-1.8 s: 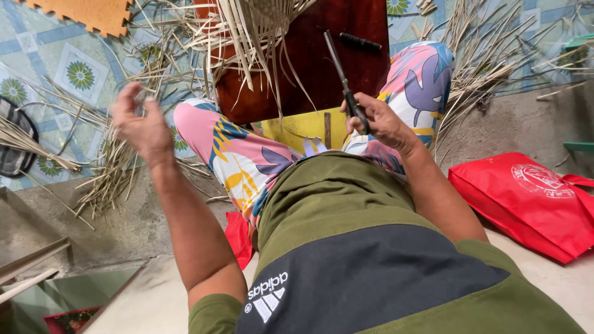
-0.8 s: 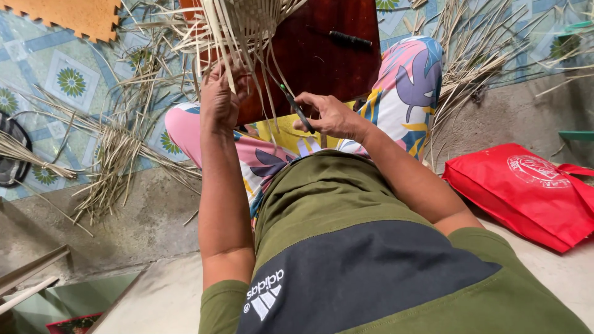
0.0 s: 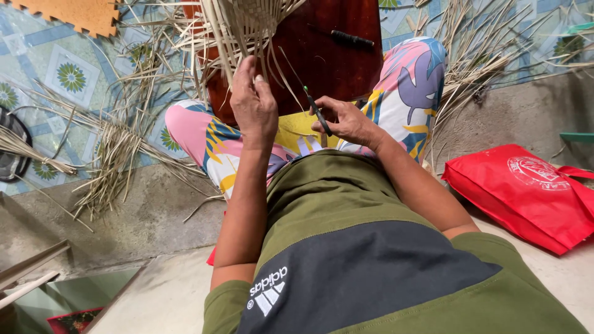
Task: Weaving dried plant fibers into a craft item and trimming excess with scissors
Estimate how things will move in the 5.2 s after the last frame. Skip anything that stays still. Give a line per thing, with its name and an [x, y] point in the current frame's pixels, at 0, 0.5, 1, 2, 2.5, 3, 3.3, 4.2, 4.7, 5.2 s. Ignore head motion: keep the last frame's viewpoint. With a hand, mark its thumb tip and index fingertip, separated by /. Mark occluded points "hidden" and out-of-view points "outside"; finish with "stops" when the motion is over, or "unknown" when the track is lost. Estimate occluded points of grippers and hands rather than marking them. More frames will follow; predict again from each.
black and green scissors: [309, 97] [301, 104] [287, 101] [274, 97] [264, 98] [261, 97] [268, 101] [279, 105] [276, 106] [276, 112]
woven dried fiber craft: [241, 19] [236, 19] [233, 21] [235, 26] [233, 29] [232, 31] [231, 29] [237, 23] stops
left hand: [255, 78]/[252, 59] [222, 62]/[225, 51] [227, 63]/[227, 57] [230, 73]/[231, 73] [231, 75]/[232, 78] [231, 77]/[233, 81] [222, 90]/[211, 78] [240, 75]/[244, 75] [247, 84]/[245, 83] [251, 93]/[250, 90]
right hand: [313, 126]/[310, 115] [305, 134]/[307, 120] [294, 132]/[296, 116] [281, 126]/[284, 109] [275, 126]/[275, 109] [270, 124]/[271, 107] [280, 131]/[282, 110] [284, 133]/[289, 117] [284, 134]/[286, 119] [285, 140]/[284, 123]

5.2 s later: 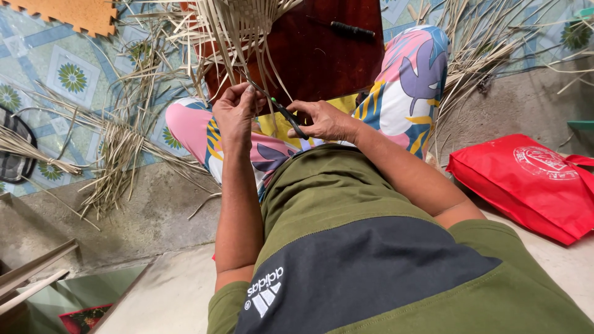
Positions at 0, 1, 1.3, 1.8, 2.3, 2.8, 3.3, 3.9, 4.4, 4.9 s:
black and green scissors: [278, 106] [306, 79] [295, 80] [284, 80] [276, 73] [270, 73] [272, 82] [272, 83] [269, 90] [296, 94]
woven dried fiber craft: [239, 16] [240, 7] [239, 6] [236, 4] [232, 7] [235, 5] [239, 8] [242, 10] stops
left hand: [253, 87]/[251, 85] [152, 91]/[134, 76] [243, 56]/[213, 56] [230, 47]/[230, 46] [211, 42]/[208, 30] [234, 17]/[208, 13] [226, 33]/[228, 27] [227, 39]/[226, 40] [228, 41]/[229, 42] [227, 41]/[228, 37]
right hand: [288, 134]/[287, 117] [309, 110]/[310, 93] [301, 112]/[304, 91] [293, 110]/[295, 90] [286, 101]/[289, 81] [282, 102]/[286, 82] [285, 110]/[286, 96] [285, 108]/[282, 102] [281, 116]/[279, 110] [306, 120]/[303, 115]

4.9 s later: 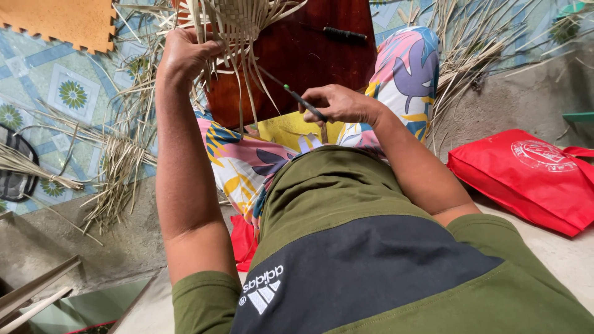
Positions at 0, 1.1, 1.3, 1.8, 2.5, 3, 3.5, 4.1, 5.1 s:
black and green scissors: [292, 93] [268, 95] [268, 94] [268, 95] [273, 107] [301, 102] [284, 108] [278, 121] [265, 121]
woven dried fiber craft: [236, 18] [238, 21] [237, 22] [238, 23] [233, 22] [230, 19] [231, 21] [224, 30] [224, 36]
left hand: [223, 46]/[224, 42] [227, 50]/[228, 50] [228, 51]/[230, 51] [228, 53]/[230, 51] [218, 37]/[217, 41] [219, 85]/[217, 72] [237, 84]/[246, 84] [245, 105]/[245, 104] [249, 109]/[247, 109]
right hand: [303, 118]/[300, 114] [280, 121]/[281, 117] [280, 120]/[281, 117] [281, 121]/[282, 118] [287, 132]/[288, 119] [309, 125]/[310, 117] [293, 133]/[294, 123] [286, 145]/[287, 134] [272, 144]/[272, 133]

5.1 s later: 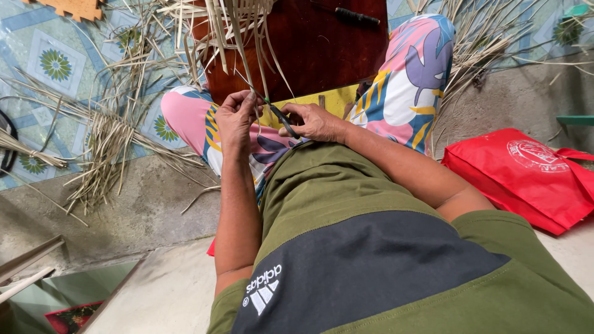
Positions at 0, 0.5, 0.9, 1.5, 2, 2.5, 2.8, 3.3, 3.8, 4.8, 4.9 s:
black and green scissors: [271, 107] [271, 106] [293, 97] [300, 93] [305, 89] [296, 104] [296, 107] [289, 106] [287, 104] [318, 76] [324, 72]
woven dried fiber craft: [231, 11] [232, 9] [232, 9] [233, 3] outside stops
left hand: [255, 93]/[252, 93] [255, 93]/[252, 93] [155, 85]/[145, 71] [264, 59]/[263, 54] [272, 74]/[269, 72] [272, 87]/[271, 86] [270, 87]/[269, 88] [271, 89]/[269, 91] [273, 89]/[271, 91] [158, 74]/[149, 67] [139, 73]/[122, 62]
right hand: [277, 132]/[277, 120] [278, 131]/[278, 121] [300, 124]/[300, 114] [303, 119]/[304, 109] [308, 113]/[307, 105] [301, 127]/[301, 120] [304, 126]/[301, 121] [297, 130]/[293, 121] [291, 129]/[289, 118] [321, 102]/[315, 95] [324, 96]/[317, 91]

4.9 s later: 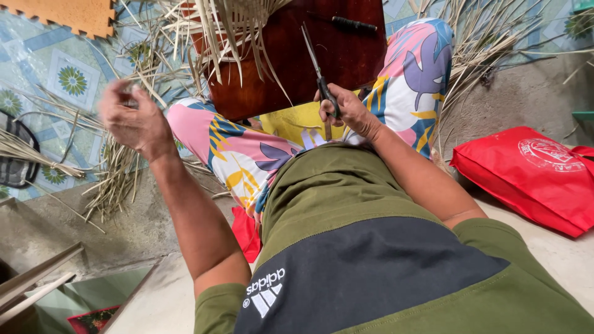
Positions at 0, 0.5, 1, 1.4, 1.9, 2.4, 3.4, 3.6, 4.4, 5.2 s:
black and green scissors: [321, 82] [317, 86] [318, 87] [317, 90] [305, 113] [295, 123] [284, 127] [283, 126] outside outside
woven dried fiber craft: [233, 15] [237, 10] [236, 9] [239, 12] [231, 17] [232, 18] [232, 22] [232, 22] outside outside
left hand: [144, 90]/[128, 81] [238, 69]/[230, 54] [242, 61]/[237, 60] [250, 78]/[259, 78] [263, 101]/[271, 100] [266, 114]/[276, 114] [268, 114]/[279, 122] [268, 115]/[278, 123] [114, 102]/[80, 92] outside
right hand: [322, 105]/[315, 100] [316, 107]/[313, 105] [316, 110]/[312, 106] [314, 113]/[312, 108] [309, 133]/[307, 127] [302, 141]/[302, 135] [290, 148]/[289, 137] [290, 147]/[289, 137] [363, 12]/outside outside

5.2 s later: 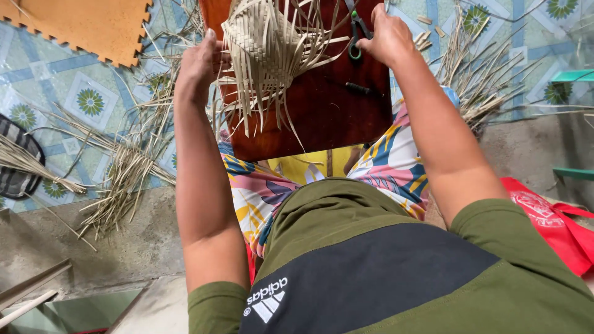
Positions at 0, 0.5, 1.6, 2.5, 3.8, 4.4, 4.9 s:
black and green scissors: [355, 20] [362, 72] stops
woven dried fiber craft: [263, 48] [244, 56] [313, 118] [316, 112] [320, 110] [316, 113] [312, 113]
black-handled weaving tool: [360, 89] [361, 90] [356, 147] [360, 136] [370, 142] [363, 145] [356, 144]
left hand: [209, 34]/[225, 48] [222, 68]/[205, 57] [310, 149]/[310, 141] [319, 130]/[317, 136] [325, 132]/[318, 139] [315, 135]/[315, 139] [317, 137]/[319, 146]
right hand: [357, 49]/[371, 28] [349, 94]/[348, 85] [352, 154]/[335, 147] [363, 142]/[343, 133] [371, 150]/[353, 138] [359, 150]/[342, 140] [361, 151]/[340, 140]

